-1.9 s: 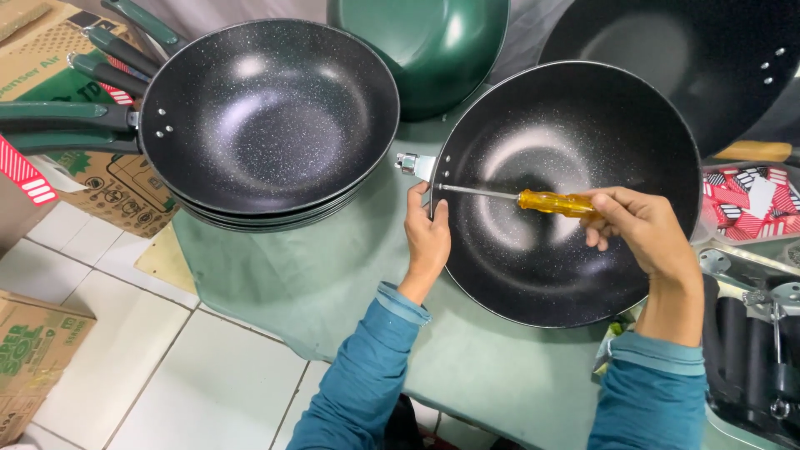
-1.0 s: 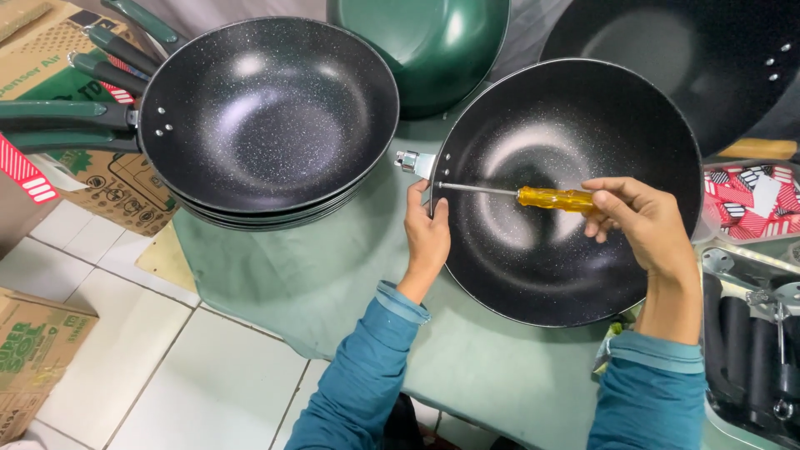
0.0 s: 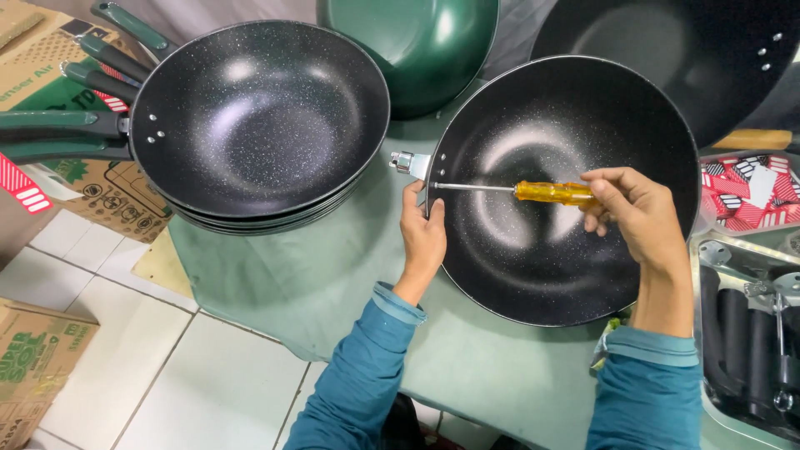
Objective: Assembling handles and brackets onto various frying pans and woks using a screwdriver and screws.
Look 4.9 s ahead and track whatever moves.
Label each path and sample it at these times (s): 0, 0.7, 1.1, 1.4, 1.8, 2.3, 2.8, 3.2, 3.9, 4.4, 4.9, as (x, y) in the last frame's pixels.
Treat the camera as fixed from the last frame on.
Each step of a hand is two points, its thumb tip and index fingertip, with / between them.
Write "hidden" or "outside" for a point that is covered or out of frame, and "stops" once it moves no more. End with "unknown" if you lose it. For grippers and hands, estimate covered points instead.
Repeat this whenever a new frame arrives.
right hand: (591, 188)/(581, 179) (586, 194)/(578, 190) (582, 192)/(570, 186) (576, 202)/(567, 182) (573, 203)/(565, 187) (578, 203)/(570, 184) (573, 204)/(566, 189) (582, 192)/(566, 185) (573, 196)/(563, 187) (574, 206)/(565, 179) (574, 199)/(565, 190)

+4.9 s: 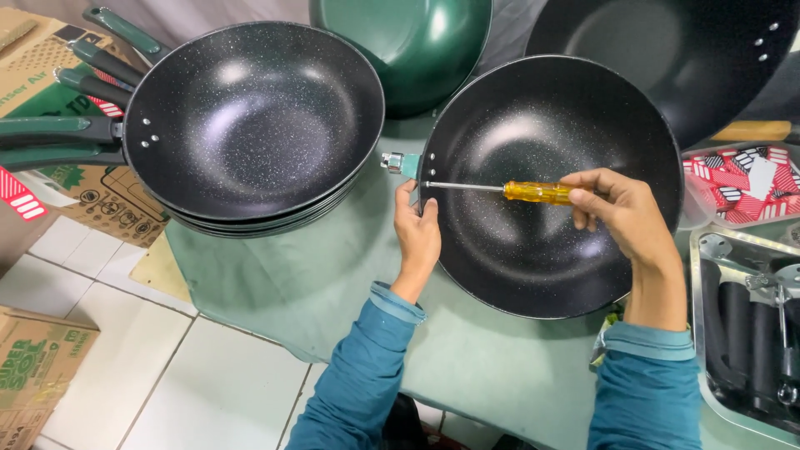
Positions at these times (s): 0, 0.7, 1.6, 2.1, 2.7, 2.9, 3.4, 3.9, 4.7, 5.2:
black speckled wok with metal bracket: (551, 188) (552, 185) (549, 186) (550, 185) (546, 184) (541, 184) (529, 180) (525, 204) (529, 215) (529, 215)
yellow-handled screwdriver: (519, 191) (520, 190) (519, 191) (517, 188) (514, 181) (507, 184) (500, 210) (511, 241) (725, 387) (675, 355)
left hand: (429, 200)/(419, 182) (430, 199)/(419, 182) (428, 200)/(417, 182) (429, 198)/(417, 180) (427, 197)/(411, 177) (425, 197)/(411, 176) (422, 198)/(406, 178) (428, 228)/(403, 201) (651, 362)/(701, 345) (634, 351)/(654, 340)
right hand: (571, 195)/(561, 185) (565, 195)/(554, 182) (571, 180)/(560, 183) (570, 196)/(563, 165) (568, 180)/(566, 153) (567, 184)/(564, 162) (553, 211)/(544, 202) (564, 239)/(556, 226) (735, 431)/(745, 424) (641, 393)/(651, 375)

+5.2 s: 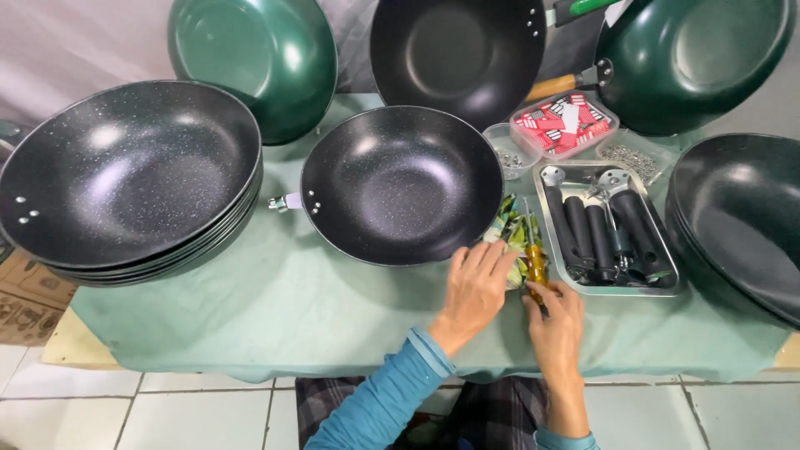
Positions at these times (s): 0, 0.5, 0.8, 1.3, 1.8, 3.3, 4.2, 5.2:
black speckled wok with metal bracket: (401, 185) (404, 200) (396, 208) (379, 202) (386, 200) (383, 201) (387, 195) (389, 186)
yellow-handled screwdriver: (535, 257) (545, 264) (553, 268) stops
black tubular handle grip: (600, 238) (600, 238) (600, 238) (600, 238) (600, 238) (600, 241) (608, 223) (607, 187)
left hand: (500, 262)/(510, 248) (378, 288)/(400, 280) (278, 269)/(304, 252) (406, 284)/(415, 277) (398, 266)/(389, 277) (529, 203)/(525, 199) (494, 282)/(509, 255) (473, 168)/(483, 134)
right hand: (530, 299)/(532, 282) (514, 273)/(513, 260) (503, 251)/(490, 232) (428, 287)/(420, 277) (475, 248)/(459, 239) (598, 220)/(593, 211) (608, 246)/(636, 212) (592, 203)/(611, 166)

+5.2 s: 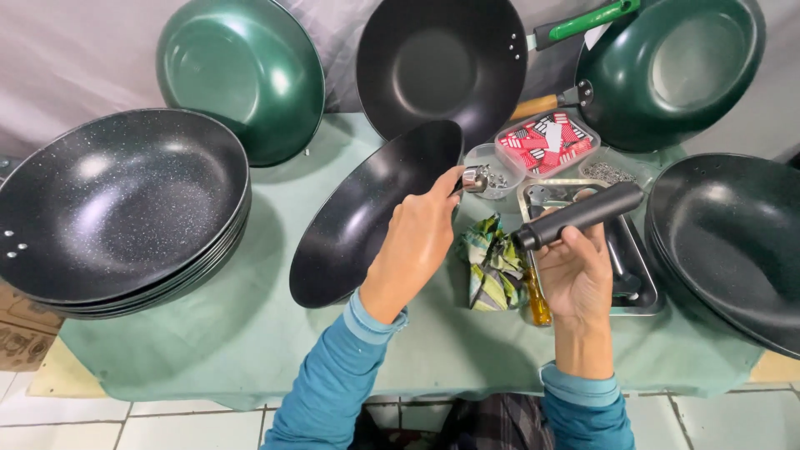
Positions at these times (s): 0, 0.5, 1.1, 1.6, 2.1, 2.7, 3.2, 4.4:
black tubular handle grip: (580, 215) (564, 184) (594, 186) (600, 169) (586, 167) (557, 173) (559, 174) (533, 157)
left hand: (451, 199)/(460, 166) (464, 206)/(474, 175) (466, 208)/(478, 181) (462, 215)/(482, 165) (461, 219)/(475, 188) (460, 209)/(475, 163) (463, 207)/(480, 163) (468, 187)/(486, 152)
right hand: (566, 230)/(584, 195) (572, 184)/(569, 186) (567, 203)/(596, 162) (563, 204)/(586, 160) (556, 199)/(567, 165) (511, 205)/(531, 171) (484, 207)/(485, 170) (592, 279)/(596, 285)

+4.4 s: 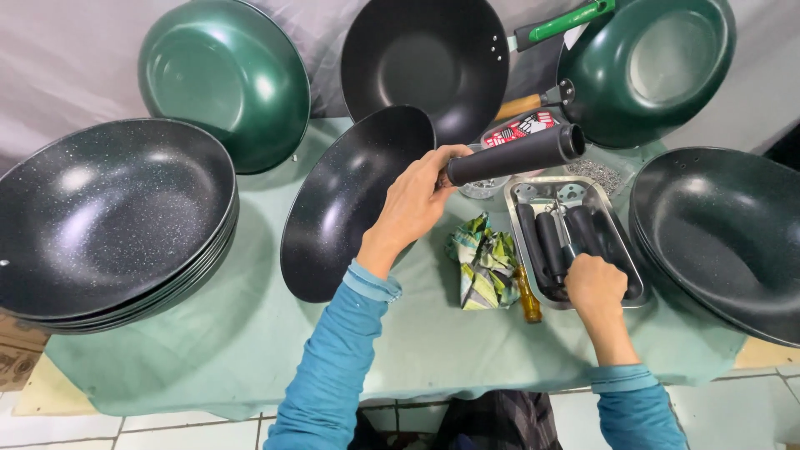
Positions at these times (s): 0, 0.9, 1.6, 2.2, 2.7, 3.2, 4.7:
black tubular handle grip: (514, 156) (519, 146) (527, 164) (528, 180) (524, 182) (522, 181) (516, 185)
dark green end cap with eye bolt: (571, 254) (616, 228) (714, 213) (616, 163) (603, 168) (601, 169) (596, 175)
left hand: (453, 187)/(469, 153) (480, 183)/(475, 150) (489, 193)/(485, 162) (490, 205)/(486, 175) (489, 207)/(484, 177) (488, 206)/(482, 176) (483, 208)/(476, 178)
right hand: (580, 274)/(584, 279) (639, 250)/(630, 242) (753, 223)/(744, 237) (651, 159)/(652, 130) (615, 165)/(623, 149) (624, 175)/(630, 128) (632, 188)/(635, 136)

